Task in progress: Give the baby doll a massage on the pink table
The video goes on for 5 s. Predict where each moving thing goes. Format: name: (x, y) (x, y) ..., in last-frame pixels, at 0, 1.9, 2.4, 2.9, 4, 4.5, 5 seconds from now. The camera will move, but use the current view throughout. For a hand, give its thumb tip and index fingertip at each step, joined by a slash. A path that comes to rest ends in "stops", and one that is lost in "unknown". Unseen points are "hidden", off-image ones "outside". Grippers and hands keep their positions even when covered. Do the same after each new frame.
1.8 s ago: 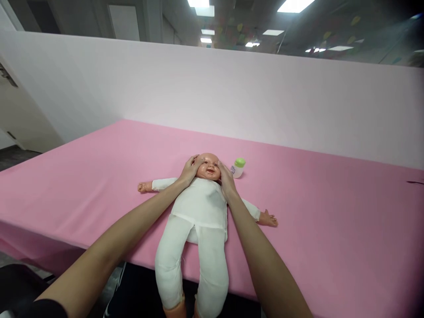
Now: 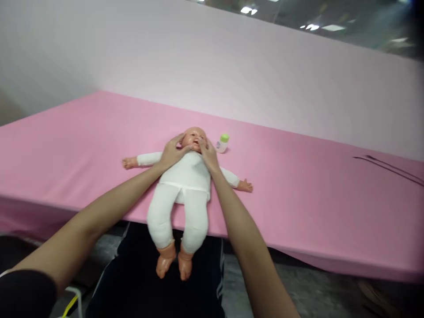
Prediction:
left hand: (196, 146)/(192, 133) (225, 119)/(229, 120) unknown
right hand: (202, 137)/(202, 137) (227, 137)/(228, 130) (229, 124)/(223, 118) (205, 123)/(209, 114) unknown

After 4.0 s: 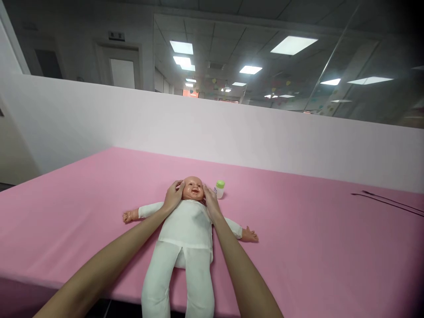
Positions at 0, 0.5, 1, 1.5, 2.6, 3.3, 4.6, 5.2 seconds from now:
left hand: (186, 181)/(186, 182) (186, 188)/(185, 179) (179, 197)/(181, 191) (136, 221)/(133, 218) (154, 197)/(150, 198) (162, 203)/(159, 202) (136, 208)/(133, 200) (167, 274)/(164, 242)

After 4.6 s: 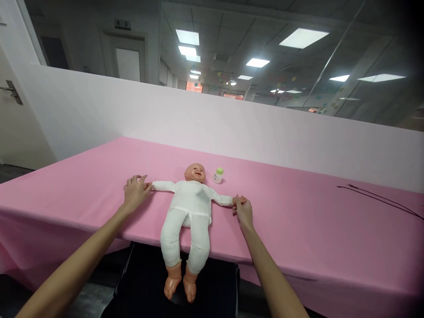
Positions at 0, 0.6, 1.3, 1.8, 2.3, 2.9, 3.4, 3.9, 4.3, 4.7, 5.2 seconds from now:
left hand: (152, 185)/(149, 180) (178, 228)/(175, 208) (222, 173)/(222, 176) (225, 163)/(227, 170) (210, 168)/(213, 164) (182, 189)/(179, 185) (186, 194)/(183, 185) (156, 188)/(149, 192) (159, 183)/(155, 182) (176, 186)/(175, 181) (169, 185)/(169, 180)

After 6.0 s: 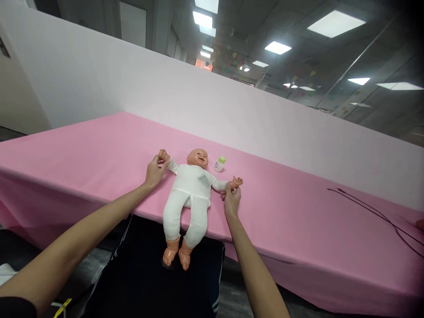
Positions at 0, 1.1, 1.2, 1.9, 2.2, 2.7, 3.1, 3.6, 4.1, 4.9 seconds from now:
left hand: (169, 161)/(167, 158) (178, 172)/(181, 168) (180, 174)/(184, 171) (177, 168)/(176, 164) (182, 176)/(183, 172) (165, 158)/(163, 162) stops
right hand: (228, 182)/(229, 181) (209, 187)/(207, 182) (207, 188)/(204, 182) (220, 183)/(221, 182) (210, 188)/(209, 181) (222, 183)/(222, 182) stops

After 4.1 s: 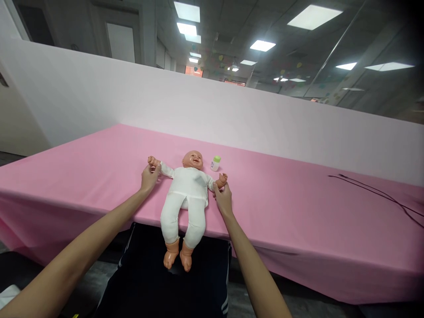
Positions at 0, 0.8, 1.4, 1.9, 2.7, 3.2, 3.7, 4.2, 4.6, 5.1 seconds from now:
left hand: (160, 164)/(159, 168) (161, 165)/(160, 169) (161, 165)/(160, 169) (161, 164)/(160, 169) (163, 165)/(162, 167) (174, 174)/(173, 171) (170, 172)/(171, 168) (160, 164)/(159, 161) (174, 180)/(181, 177) (160, 166)/(160, 162)
right hand: (214, 182)/(216, 182) (214, 183)/(216, 181) (214, 183)/(216, 180) (213, 183)/(215, 181) (215, 182)/(218, 178) (209, 186)/(211, 179) (212, 185)/(213, 178) (222, 180)/(224, 179) (206, 189)/(202, 183) (220, 180)/(224, 177)

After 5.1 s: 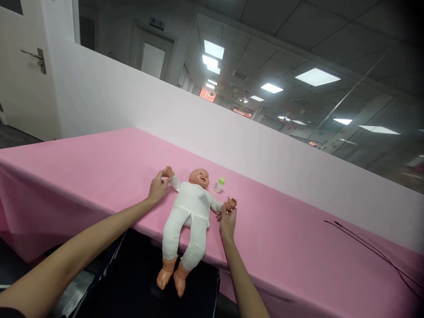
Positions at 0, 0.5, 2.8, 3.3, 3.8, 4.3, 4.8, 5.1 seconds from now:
left hand: (170, 178)/(170, 174) (167, 176)/(158, 164) (217, 197)/(222, 185) (178, 191)/(176, 180) (177, 192)/(177, 185) unknown
right hand: (224, 204)/(227, 201) (230, 207)/(238, 205) (215, 189)/(218, 173) (212, 204)/(217, 204) (215, 206)/(215, 204) (228, 209)/(232, 212) (216, 216)/(215, 212) (214, 187)/(215, 192)

